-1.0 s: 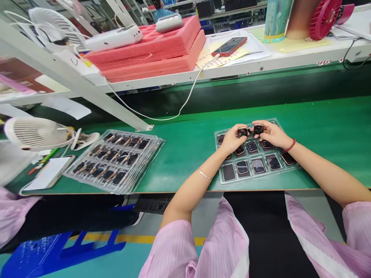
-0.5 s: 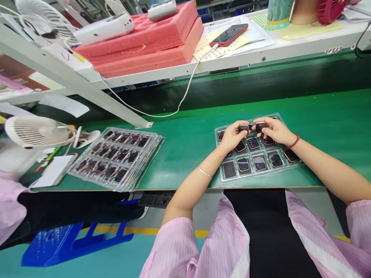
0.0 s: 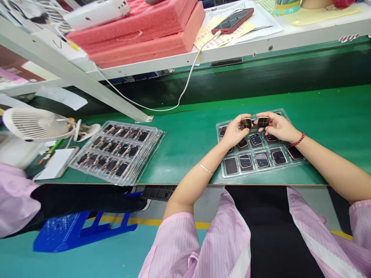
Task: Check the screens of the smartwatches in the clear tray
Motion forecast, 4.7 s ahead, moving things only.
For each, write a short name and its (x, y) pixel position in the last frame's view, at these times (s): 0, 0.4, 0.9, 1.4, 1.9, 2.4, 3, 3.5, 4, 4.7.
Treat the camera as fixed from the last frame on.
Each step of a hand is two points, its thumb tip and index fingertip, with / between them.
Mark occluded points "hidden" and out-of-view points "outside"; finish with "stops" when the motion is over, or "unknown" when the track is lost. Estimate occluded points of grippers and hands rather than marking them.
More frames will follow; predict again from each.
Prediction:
left hand: (251, 131)/(251, 117) (252, 130)/(251, 120) (249, 133)/(253, 118) (254, 131)/(254, 120) (254, 129)/(252, 118) (256, 129)/(253, 122) (250, 121)/(252, 124) (252, 123)/(253, 116) (253, 124)/(252, 119) (253, 128)/(251, 119)
right hand: (263, 131)/(256, 118) (262, 131)/(255, 119) (262, 129)/(257, 115) (260, 130)/(256, 119) (260, 131)/(256, 121) (259, 131)/(255, 122) (260, 124)/(259, 126) (259, 129)/(259, 124) (259, 131)/(258, 124) (260, 127)/(257, 121)

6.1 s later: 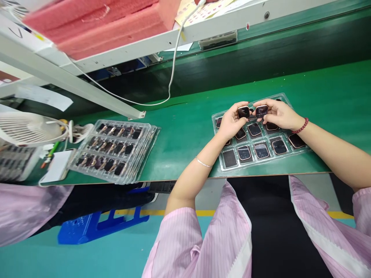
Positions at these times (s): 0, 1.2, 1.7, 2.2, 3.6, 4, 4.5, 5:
rose-gold smartwatch: (243, 112) (239, 105) (246, 110) (246, 114) stops
rose-gold smartwatch: (261, 111) (271, 98) (265, 108) (264, 112) stops
left hand: (250, 117)/(249, 104) (231, 96)/(250, 108) (251, 121)/(248, 102) (251, 117)/(250, 105) (250, 121)/(251, 108) (250, 118)/(251, 109) (250, 120)/(251, 109) (248, 122)/(251, 109)
right hand: (261, 120)/(253, 107) (278, 84)/(260, 107) (260, 120)/(258, 104) (258, 122)/(258, 111) stops

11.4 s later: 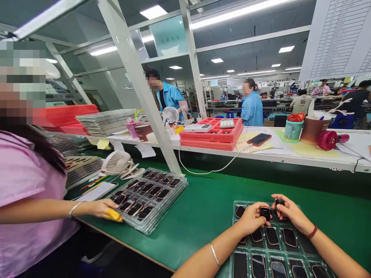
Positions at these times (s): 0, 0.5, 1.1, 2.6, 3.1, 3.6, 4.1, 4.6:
left hand: (265, 223)/(269, 208) (264, 223)/(269, 208) (265, 224)/(269, 208) (273, 225)/(271, 209) (273, 226)/(270, 209) (271, 225)/(271, 208) (270, 225)/(270, 209) (269, 224)/(270, 208)

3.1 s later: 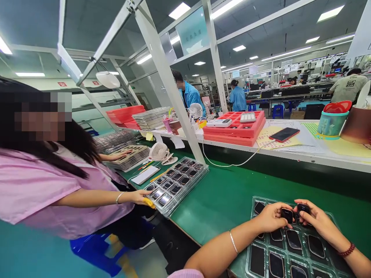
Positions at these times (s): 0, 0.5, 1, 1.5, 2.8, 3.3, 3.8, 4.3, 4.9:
rose-gold smartwatch: (287, 215) (286, 215) (286, 215) (286, 214) (280, 204) stops
left hand: (294, 230)/(293, 212) (293, 229)/(293, 211) (292, 228)/(293, 212) (290, 227)/(293, 211) (283, 212)/(284, 198) stops
right hand: (298, 211)/(294, 203) (298, 211)/(293, 203) (297, 212)/(293, 204) (297, 212)/(293, 203) (302, 216)/(295, 202) (300, 213)/(295, 203) (302, 216)/(295, 203) (301, 213)/(295, 204) (303, 218)/(295, 203)

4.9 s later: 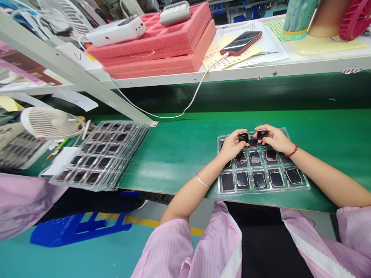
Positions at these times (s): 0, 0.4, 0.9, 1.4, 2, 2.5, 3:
rose-gold smartwatch: (243, 137) (244, 138) (243, 138) (241, 135) outside (245, 139) hidden
right hand: (262, 141)/(255, 132) (262, 142)/(255, 131) (263, 142)/(255, 132) (261, 141)/(257, 132) (269, 123)/(260, 121) unknown

